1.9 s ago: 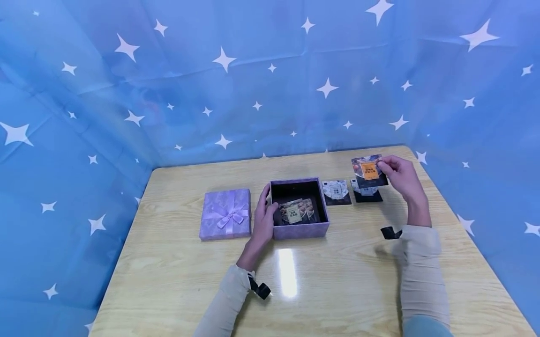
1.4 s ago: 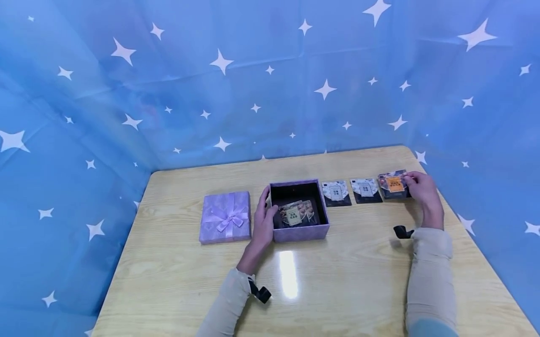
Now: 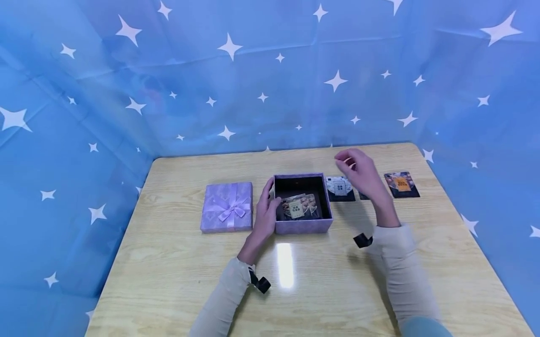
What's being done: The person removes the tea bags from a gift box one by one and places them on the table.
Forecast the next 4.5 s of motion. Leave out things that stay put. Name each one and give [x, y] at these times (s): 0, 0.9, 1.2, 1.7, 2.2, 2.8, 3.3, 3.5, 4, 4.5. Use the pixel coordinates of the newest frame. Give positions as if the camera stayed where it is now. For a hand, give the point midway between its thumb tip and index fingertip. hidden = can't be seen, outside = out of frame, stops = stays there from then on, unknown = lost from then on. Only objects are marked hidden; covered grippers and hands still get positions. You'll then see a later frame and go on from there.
pale green-label tea bag: [295, 210] [295, 210] [295, 210] [291, 209] [292, 207] [289, 202] [294, 195] [299, 189] [317, 187] [337, 190]
right hand: [344, 160] [300, 202] [304, 199] [307, 199] [306, 203] [298, 199] [306, 191] [312, 183] [332, 179] [352, 181]

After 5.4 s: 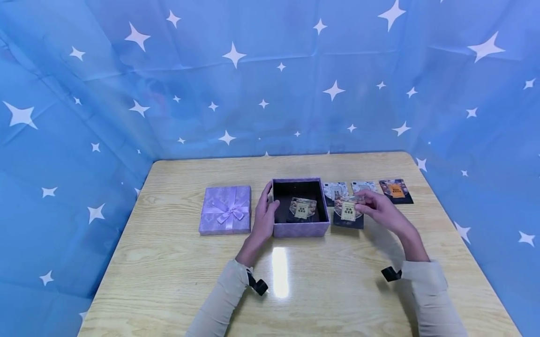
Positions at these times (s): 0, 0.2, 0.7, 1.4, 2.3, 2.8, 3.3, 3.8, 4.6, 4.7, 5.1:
pale green-label tea bag: [348, 213] [347, 217] [343, 219] [342, 220] [341, 223] [338, 229] stops
right hand: [361, 203] [358, 209] [355, 214] [353, 215] [353, 215] [350, 203] [317, 200] [305, 209] [314, 205] [311, 204] [305, 204]

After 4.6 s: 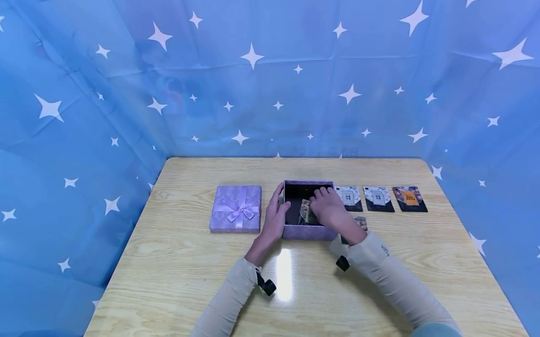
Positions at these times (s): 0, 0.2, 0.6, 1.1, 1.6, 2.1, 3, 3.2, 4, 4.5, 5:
pale green-label tea bag: [308, 212] [307, 212] [305, 212] [305, 209] [315, 204] [335, 201] [385, 208] [392, 214] [394, 230] [392, 230] [389, 230]
right hand: [325, 208] [322, 207] [316, 207] [318, 207] [330, 199] [351, 192] [403, 199] [411, 205] [409, 219] stops

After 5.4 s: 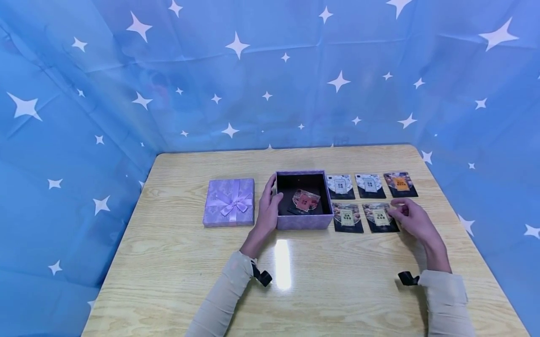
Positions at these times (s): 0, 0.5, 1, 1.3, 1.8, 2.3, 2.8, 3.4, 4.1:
right hand: [397, 205] [378, 190] [323, 184] [304, 193] [304, 200] [307, 195] [310, 192] [304, 198] [306, 195]

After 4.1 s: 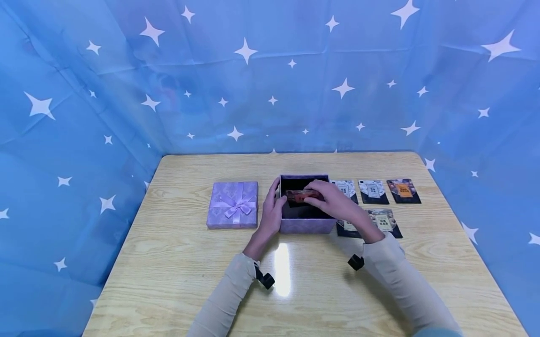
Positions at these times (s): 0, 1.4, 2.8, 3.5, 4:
red-label tea bag: [301, 198] [370, 191] [415, 222] stops
right hand: [310, 199] [387, 188] [432, 215] stops

